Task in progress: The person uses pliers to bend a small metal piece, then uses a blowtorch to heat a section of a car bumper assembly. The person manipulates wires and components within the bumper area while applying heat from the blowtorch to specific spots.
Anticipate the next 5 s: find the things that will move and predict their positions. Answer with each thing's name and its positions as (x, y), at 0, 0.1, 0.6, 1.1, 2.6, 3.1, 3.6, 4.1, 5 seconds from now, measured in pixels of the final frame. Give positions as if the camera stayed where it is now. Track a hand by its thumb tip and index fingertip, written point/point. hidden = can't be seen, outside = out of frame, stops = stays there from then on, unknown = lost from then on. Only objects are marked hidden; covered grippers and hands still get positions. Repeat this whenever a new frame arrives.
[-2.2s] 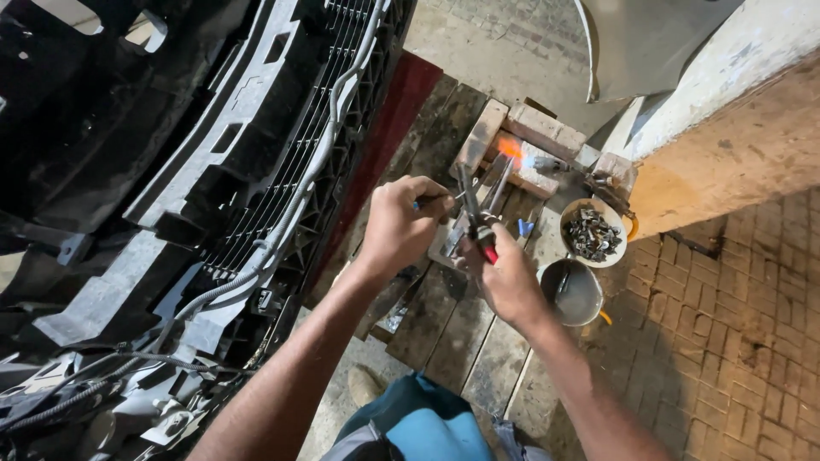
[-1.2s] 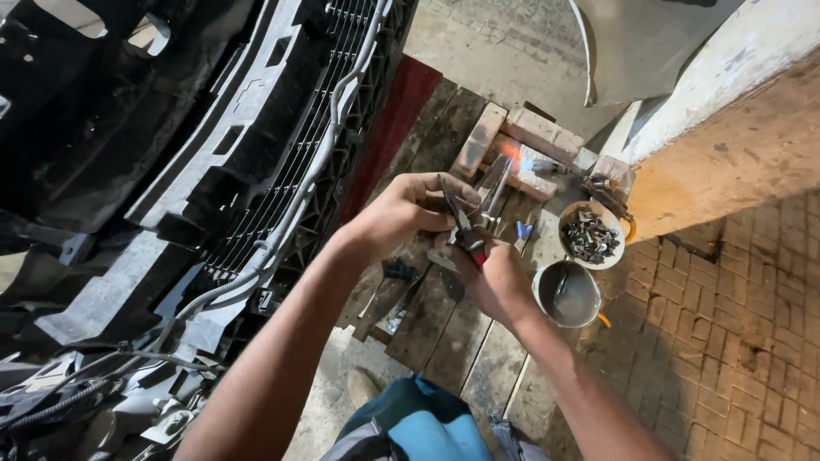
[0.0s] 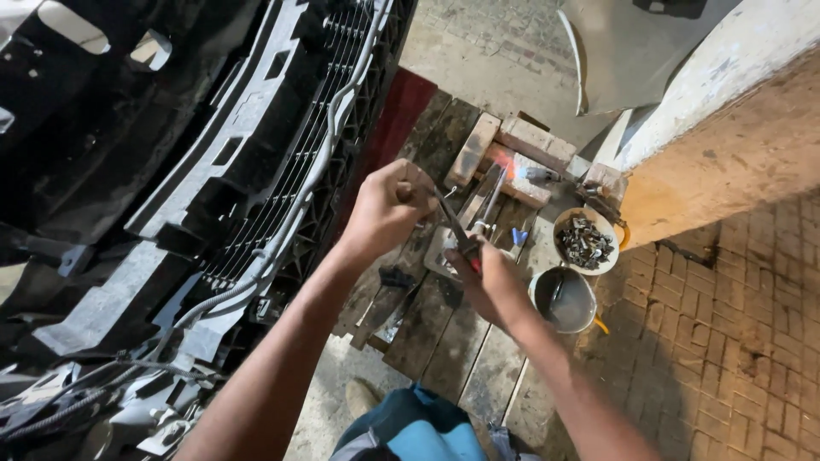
red-handled needle-nose pliers: (466, 243) (467, 245) (481, 253) (491, 233) (479, 257) (480, 228) (476, 235) (474, 233) (467, 241)
left hand: (433, 201)/(437, 188) (427, 208)/(434, 197) (449, 199)/(449, 181) (442, 192)/(439, 188) (447, 188)/(449, 189) (440, 184)/(438, 191) (439, 191)/(438, 196) (439, 195)/(436, 197) (436, 201)/(433, 199)
right hand: (444, 260)/(457, 263) (444, 260)/(456, 277) (499, 244)/(492, 305) (463, 234)/(458, 261) (514, 235)/(459, 279) (448, 244)/(473, 222) (449, 247)/(468, 219) (452, 256)/(470, 239) (450, 255)/(467, 241)

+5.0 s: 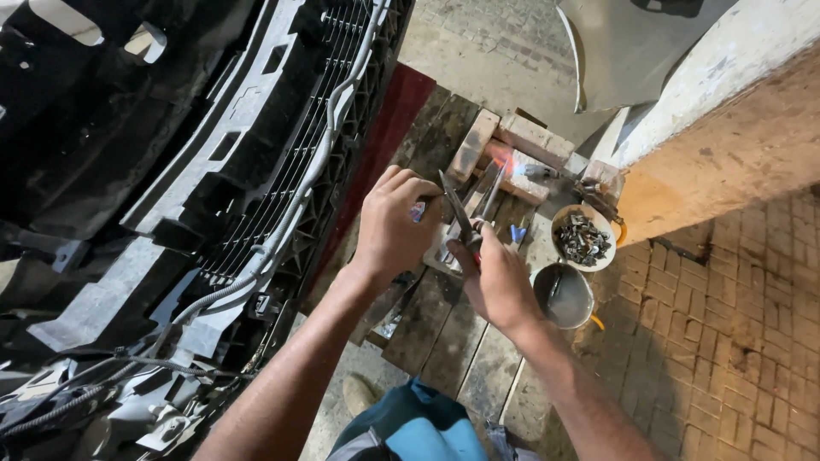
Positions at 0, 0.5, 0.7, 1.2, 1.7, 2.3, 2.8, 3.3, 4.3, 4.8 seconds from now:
red-handled needle-nose pliers: (469, 237) (477, 235) (479, 230) (524, 199) (529, 183) (501, 212) (470, 255) (470, 257) (475, 274) (480, 251)
small metal wire piece: (446, 196) (453, 186) (454, 185) (516, 159) hidden hidden hidden hidden hidden hidden
small metal wire piece: hidden hidden hidden hidden hidden (458, 181) (446, 199) (442, 208) (453, 206) (452, 204)
left hand: (439, 197)/(437, 194) (444, 193)/(446, 195) (446, 192)/(448, 193) (445, 179)/(446, 172) (443, 180)/(437, 161) (453, 192)/(454, 178) (445, 207)/(446, 192) (435, 217)/(437, 210) (450, 213)/(446, 200) (449, 215)/(449, 203)
right hand: (452, 251)/(469, 237) (455, 247)/(469, 238) (456, 243)/(468, 242) (510, 216)/(524, 207) (530, 201)/(532, 196) (488, 219)/(498, 210) (450, 265)/(455, 265) (446, 268)/(457, 265) (511, 252)/(446, 279) (457, 254)/(475, 223)

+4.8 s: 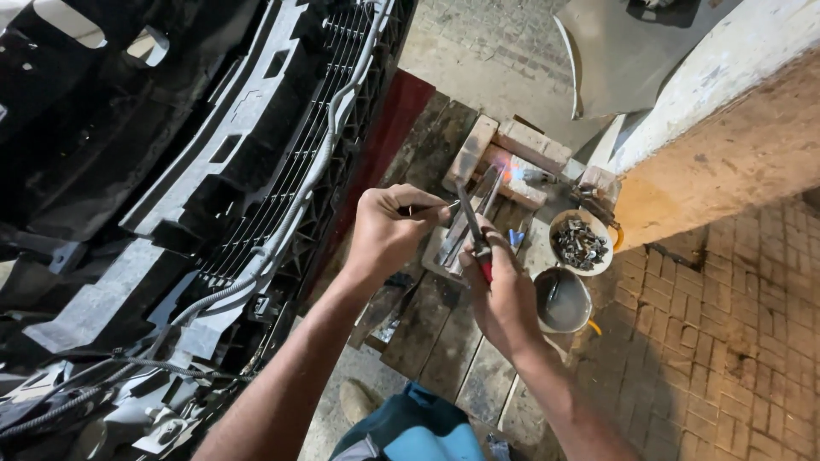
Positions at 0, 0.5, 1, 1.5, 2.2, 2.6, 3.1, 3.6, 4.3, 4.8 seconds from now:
red-handled needle-nose pliers: (482, 251) (477, 253) (458, 249) (474, 250) (479, 249) (483, 261) (480, 242) (470, 246) (469, 246) (529, 203)
small metal wire piece: (454, 204) (450, 210) (444, 196) (443, 200) (450, 195) (466, 193) (448, 190) (444, 200) (444, 197) (511, 168)
left hand: (451, 214)/(452, 202) (450, 216)/(448, 204) (444, 199)/(440, 191) (439, 209)/(446, 204) (436, 200)/(432, 205) (450, 193)/(453, 202) (434, 195)/(433, 199) (432, 205)/(432, 207) (447, 204)/(446, 205) (439, 177)/(433, 179)
right hand: (459, 254)/(477, 224) (443, 261)/(465, 281) (437, 249)/(444, 282) (458, 263)/(468, 231) (456, 261)/(469, 272) (525, 249)/(466, 270) (455, 255)/(471, 225) (443, 263)/(458, 245) (443, 260)/(451, 248) (520, 224)/(525, 219)

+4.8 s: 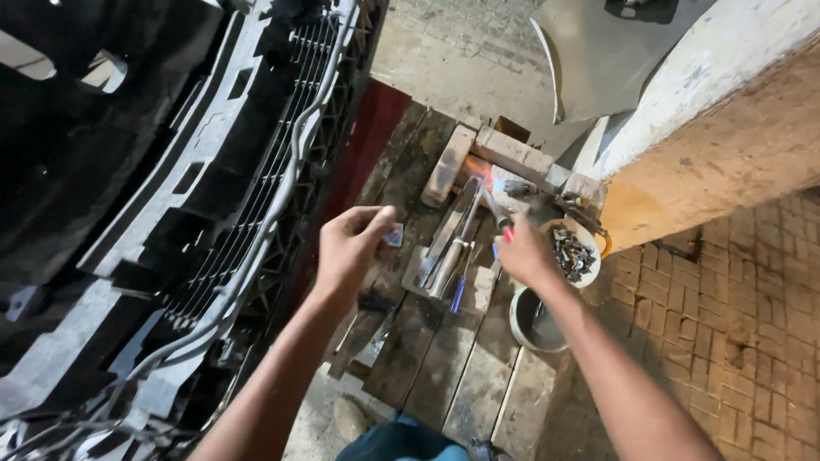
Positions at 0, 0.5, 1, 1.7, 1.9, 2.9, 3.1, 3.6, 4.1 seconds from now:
red-handled needle-nose pliers: (504, 224) (508, 198) (485, 211) (297, 286) (236, 312) (138, 362) (139, 364) (145, 363) (133, 365)
left hand: (398, 212)/(394, 211) (365, 214)/(365, 216) (311, 226)/(305, 218) (224, 327)/(212, 312) (175, 331)/(172, 319) (43, 451)/(40, 430) outside/(14, 451) outside outside
right hand: (494, 248)/(501, 239) (510, 219)/(517, 202) (488, 227)/(489, 210) (296, 311)/(299, 277) (240, 331)/(230, 291) (148, 378)/(126, 356) (153, 378)/(128, 355) (160, 377)/(138, 353) (151, 377)/(134, 353)

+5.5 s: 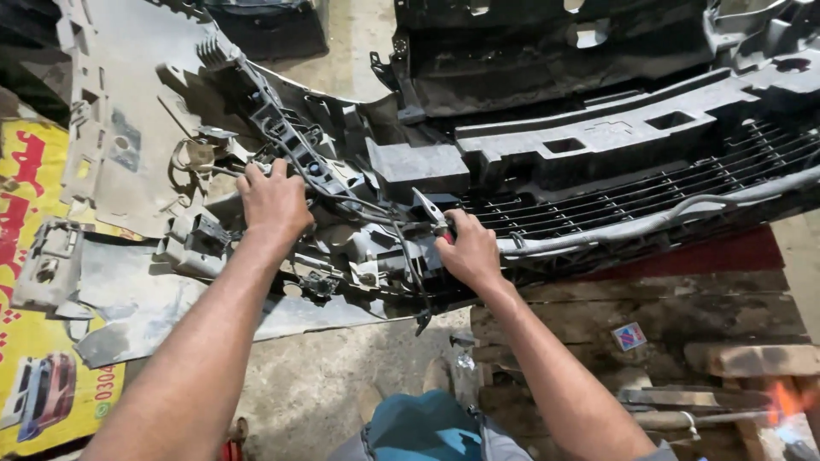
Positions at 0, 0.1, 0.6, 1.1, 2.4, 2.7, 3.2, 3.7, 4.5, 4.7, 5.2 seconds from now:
left hand: (300, 205)/(294, 198) (301, 205)/(294, 198) (297, 204)/(294, 198) (304, 208)/(294, 199) (312, 199)/(290, 189) (301, 200)/(290, 194) (309, 208)/(291, 199) (316, 207)/(291, 189) (312, 207)/(289, 187) (311, 204)/(288, 188) (325, 210)/(294, 189)

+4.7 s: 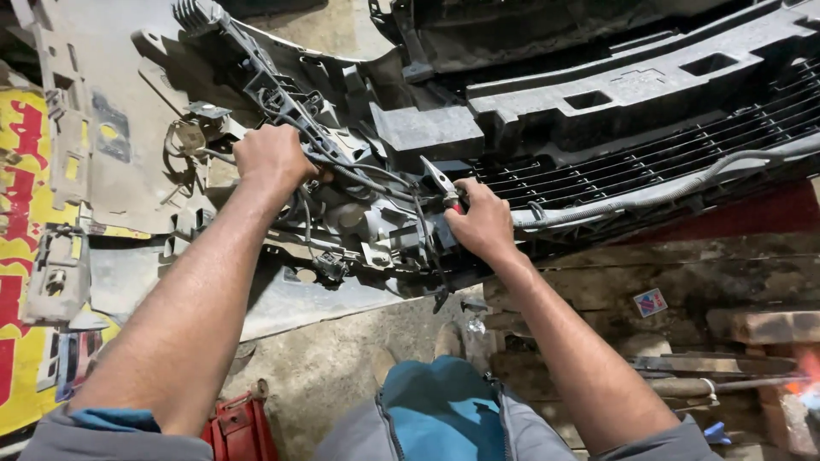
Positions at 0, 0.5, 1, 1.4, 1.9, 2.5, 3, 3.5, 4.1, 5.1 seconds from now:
red-handled needle-nose pliers: (452, 197) (452, 195) (453, 195) (451, 198) (451, 200) (393, 197) (372, 220) (383, 225) (366, 243) (364, 239)
car bumper assembly with grille and wiring: (534, 142) (532, 144) (532, 150) (534, 150) (529, 154) (519, 155) (517, 153) (518, 152) (524, 152) (529, 148)
left hand: (315, 171)/(289, 155) (330, 178)/(295, 156) (383, 211)/(365, 180) (380, 266)/(363, 240) (346, 186)/(336, 185) (305, 198)/(278, 173) (279, 181)/(240, 174) (309, 218)/(241, 158) (294, 198)/(283, 183) (317, 260)/(318, 258)
right hand: (452, 214)/(454, 188) (452, 214)/(455, 186) (452, 216)/(456, 187) (450, 216)/(455, 190) (449, 218)/(453, 190) (383, 214)/(384, 185) (363, 240)/(362, 214) (372, 242)/(365, 224) (358, 269)/(372, 254) (361, 267)/(370, 245)

